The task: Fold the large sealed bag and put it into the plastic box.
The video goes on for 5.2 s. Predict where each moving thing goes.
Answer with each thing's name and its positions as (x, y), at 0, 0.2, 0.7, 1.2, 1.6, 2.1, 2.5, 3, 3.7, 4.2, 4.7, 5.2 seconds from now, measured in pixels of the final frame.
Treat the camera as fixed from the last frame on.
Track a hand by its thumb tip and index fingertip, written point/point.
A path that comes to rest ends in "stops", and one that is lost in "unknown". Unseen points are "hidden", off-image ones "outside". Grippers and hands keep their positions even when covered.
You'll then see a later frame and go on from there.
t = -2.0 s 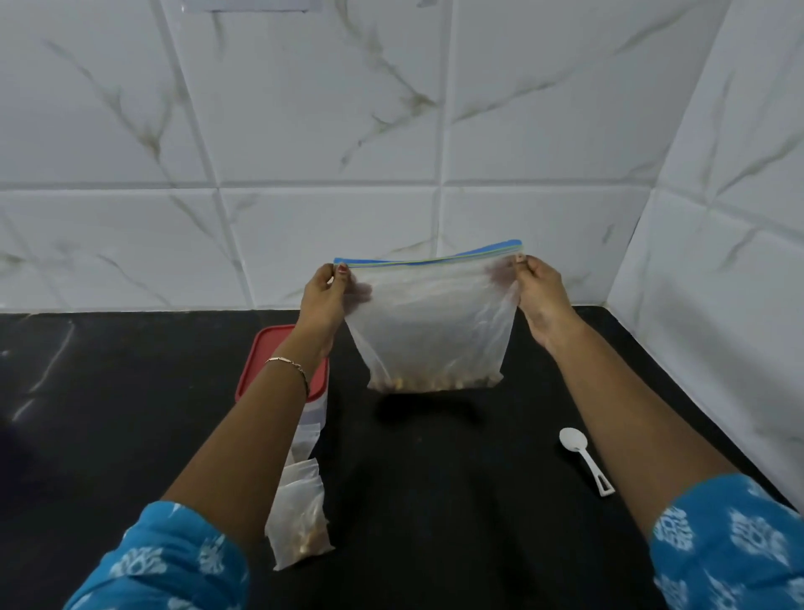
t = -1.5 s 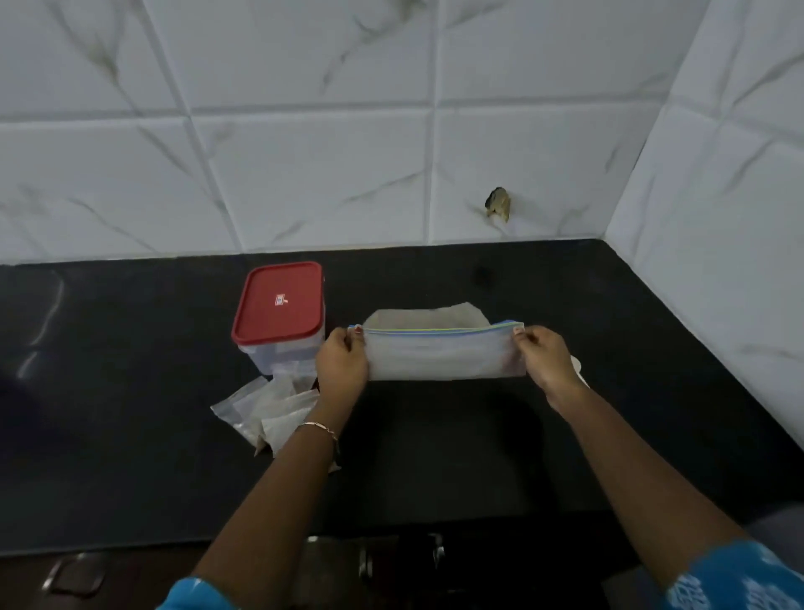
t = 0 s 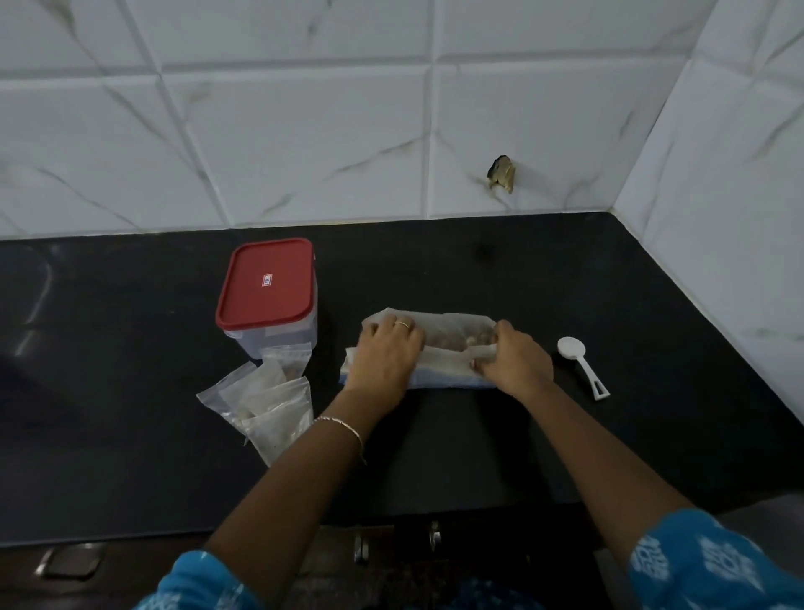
large zip bag with blue seal: (430, 350) (428, 349) (442, 338) (435, 328) (450, 310) (440, 263) (437, 265) (453, 286) stops
clear plastic box: (274, 330) (274, 330) (274, 330) (274, 330) (274, 330) (274, 330) (274, 330) (279, 327) (360, 298) (502, 375) (562, 387) (560, 384)
red box lid: (268, 282) (268, 282) (268, 282) (268, 282) (268, 282) (268, 282) (268, 282) (270, 282) (364, 239) (499, 318) (560, 330) (547, 338)
left hand: (417, 367)/(422, 334) (442, 385)/(432, 357) (423, 360)/(425, 347) (419, 385)/(420, 354) (417, 367)/(416, 331) (425, 319)/(413, 280) (408, 312)/(400, 274) (233, 285)/(207, 296) (318, 237)/(313, 241) (463, 318)/(450, 312) (582, 395)/(525, 328) (554, 408)/(512, 297)
right hand: (471, 353)/(496, 341) (482, 358)/(494, 329) (473, 352)/(472, 348) (467, 347)/(474, 330) (463, 356)/(467, 325) (447, 324)/(462, 289) (445, 316)/(464, 299) (304, 285)/(316, 290) (405, 252)/(400, 251) (561, 336)/(537, 341) (619, 351)/(614, 338) (539, 278)/(550, 272)

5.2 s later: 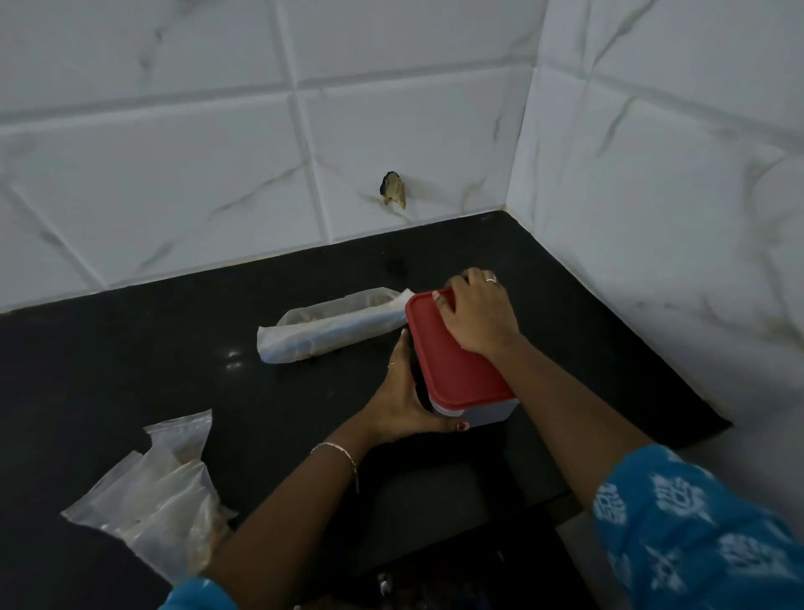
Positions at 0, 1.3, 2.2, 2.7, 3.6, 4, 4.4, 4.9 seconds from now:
large zip bag with blue seal: (334, 326) (334, 326) (334, 326) (334, 326) (334, 326) (342, 326) (345, 314) (334, 338)
clear plastic box: (471, 400) (470, 406) (462, 386) (471, 362) (463, 358) stops
red box lid: (459, 350) (467, 351) (476, 342) (555, 314) (596, 359) stops
left hand: (469, 426)/(414, 318) (461, 422)/(412, 310) (457, 422)/(414, 305) (459, 424)/(418, 307) (441, 416)/(390, 321) (349, 337)/(330, 306) (356, 321)/(328, 292) (343, 326)/(329, 333)
right hand: (438, 293)/(449, 284) (393, 290)/(408, 292) (451, 240)/(451, 256) (657, 184)/(628, 208) (567, 388)/(570, 391) (462, 305)/(467, 292) (423, 337)/(407, 290) (432, 337)/(407, 288)

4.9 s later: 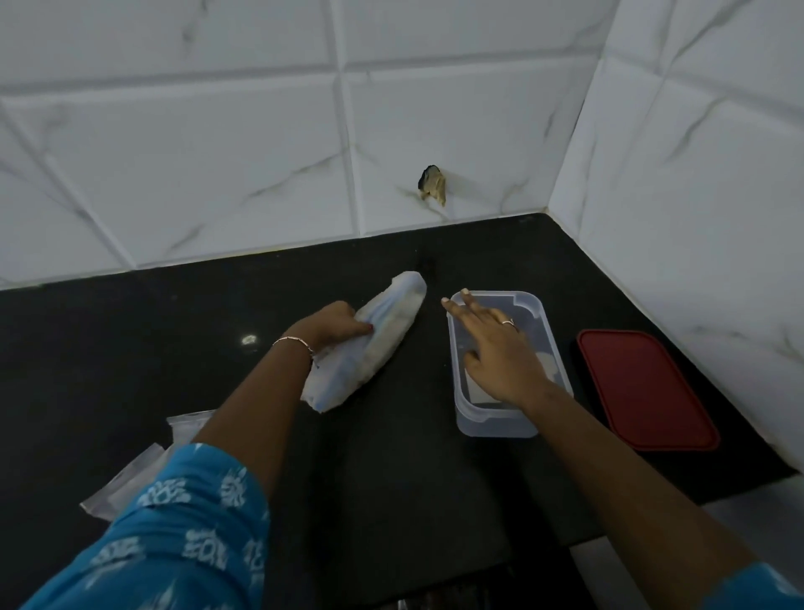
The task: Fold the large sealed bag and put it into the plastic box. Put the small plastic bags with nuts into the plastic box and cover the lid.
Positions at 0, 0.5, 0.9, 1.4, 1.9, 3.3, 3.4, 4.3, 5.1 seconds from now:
large zip bag with blue seal: (368, 342) (438, 267) (504, 306) (487, 335) (488, 340) (486, 382) stops
small bag of nuts: (192, 529) (192, 529) (192, 529) (192, 529) (192, 529) (192, 529) (191, 552) (301, 442) (554, 340)
small bag of nuts: (179, 485) (179, 485) (179, 485) (179, 485) (179, 485) (179, 485) (179, 485) (278, 392) (506, 303)
left hand: (374, 327)/(358, 332) (431, 242)/(436, 239) (509, 309)/(477, 283) (484, 333)/(462, 323) (470, 361)/(471, 310) (55, 533)/(37, 518) (74, 547)/(53, 539) (230, 408)/(236, 410) (489, 301)/(490, 303)
right hand: (470, 347)/(447, 294) (506, 269)/(494, 256) (528, 294)/(541, 283) (488, 363)/(502, 365) (454, 393)/(456, 334) (206, 506)/(219, 446) (208, 512)/(216, 458) (323, 388)/(320, 359) (575, 343)/(577, 334)

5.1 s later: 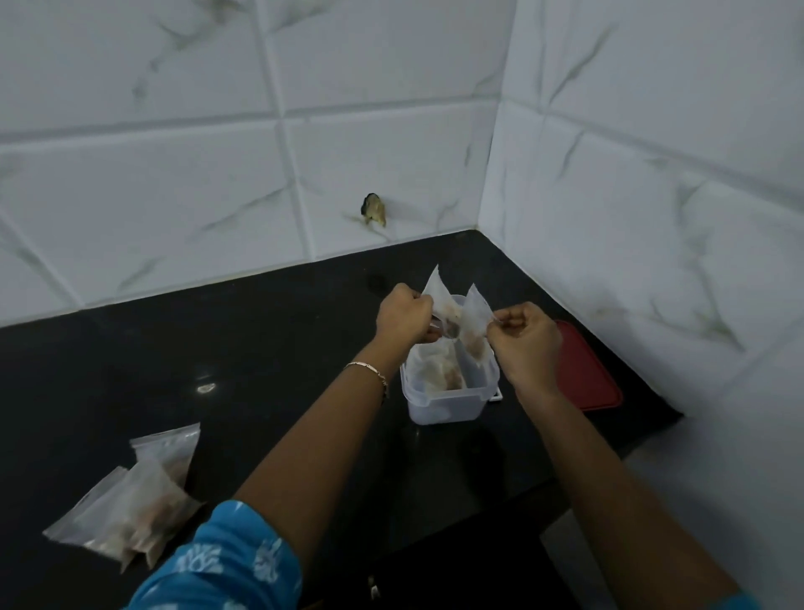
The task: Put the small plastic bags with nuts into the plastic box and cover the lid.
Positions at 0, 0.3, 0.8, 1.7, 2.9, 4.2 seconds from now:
small bag of nuts: (475, 325) (468, 354) (453, 337) hidden hidden hidden
small bag of nuts: (441, 303) (444, 326) (432, 350) hidden hidden hidden
small bag of nuts: (88, 517) (88, 517) (88, 517) (88, 517) (348, 343) (424, 350)
small bag of nuts: (148, 509) (148, 509) (148, 509) (148, 509) (414, 326) (458, 357)
left hand: (423, 301)/(424, 301) (432, 327)/(443, 332) (426, 320)/(418, 302) (28, 542)/outside (310, 331)/(312, 336) (429, 373)/(408, 344)
right hand: (494, 327)/(495, 319) (477, 351)/(478, 349) (471, 347)/(471, 351) (148, 493)/(137, 441) (430, 307)/(427, 306) (456, 366)/(449, 331)

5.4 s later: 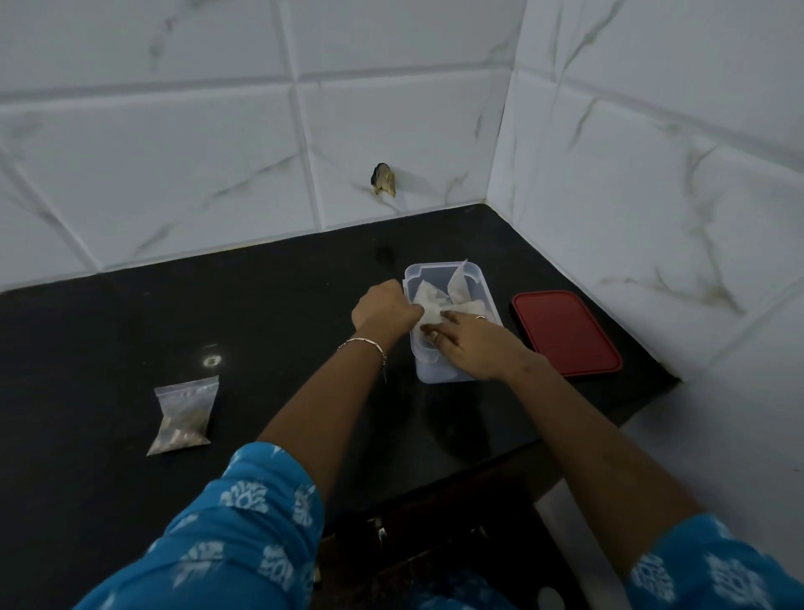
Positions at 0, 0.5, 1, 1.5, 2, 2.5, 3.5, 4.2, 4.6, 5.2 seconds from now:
red box lid: (564, 332) (564, 332) (564, 332) (564, 332) (564, 332) (564, 332) (564, 332) (569, 326) (566, 328) (573, 278)
small bag of nuts: (183, 416) (183, 416) (183, 416) (194, 414) (264, 321) (434, 275) (435, 300) (450, 306) stops
left hand: (417, 307)/(403, 304) (410, 282)/(396, 317) (173, 380)/(114, 382) (191, 435)/(165, 421) (270, 342)/(263, 332) (414, 256)/(421, 262) (436, 305)/(425, 287) (424, 301)/(407, 291) (411, 301)/(411, 313) (414, 307)/(414, 317)
right hand: (434, 332)/(424, 331) (429, 324)/(421, 313) (275, 383)/(260, 349) (227, 408)/(209, 394) (287, 326)/(281, 310) (452, 261)/(454, 254) (436, 307)/(428, 284) (534, 312)/(551, 303) (533, 362)/(565, 339) (587, 310)/(593, 288)

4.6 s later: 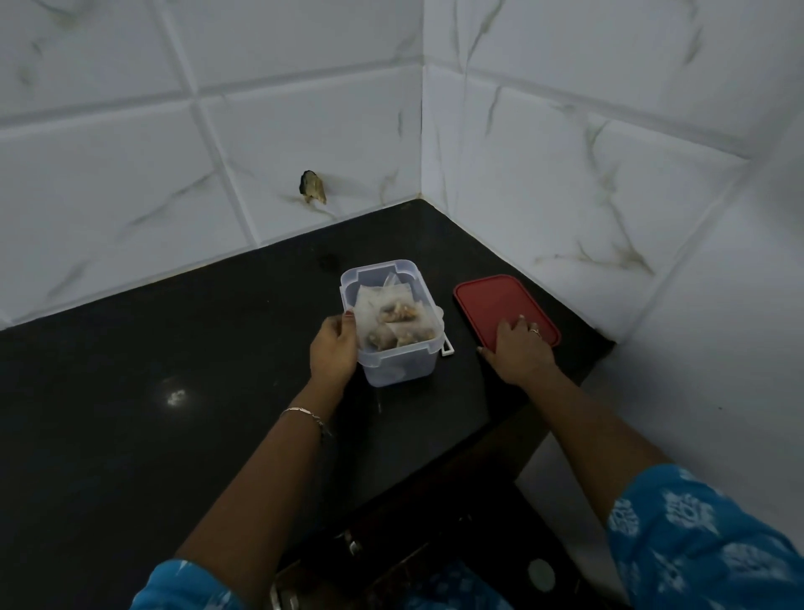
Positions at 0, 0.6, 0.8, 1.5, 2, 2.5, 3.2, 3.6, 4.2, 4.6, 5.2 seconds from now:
clear plastic box: (394, 325) (393, 326) (392, 326) (398, 352) stops
red box lid: (505, 311) (500, 262) (484, 234) (391, 291) (391, 305) (390, 304) (390, 305) (390, 304) (394, 310) (396, 316) (397, 320)
left hand: (348, 308)/(352, 320) (351, 313)/(354, 323) (350, 322)/(352, 322) (357, 314)/(350, 305) (360, 319)/(348, 309) (366, 322)/(344, 311) (369, 326)/(343, 313) (369, 326)/(341, 312) (370, 253)/(359, 261) (373, 255)/(364, 271) (376, 256)/(366, 268)
right hand: (480, 348)/(508, 321) (518, 291)/(521, 269) (495, 250)/(510, 222) (418, 290)/(427, 267) (428, 308)/(429, 286) (433, 304)/(429, 284) (436, 308)/(428, 285) (435, 309)/(426, 290) (395, 243)/(402, 258) (388, 245)/(397, 274) (384, 247)/(392, 272)

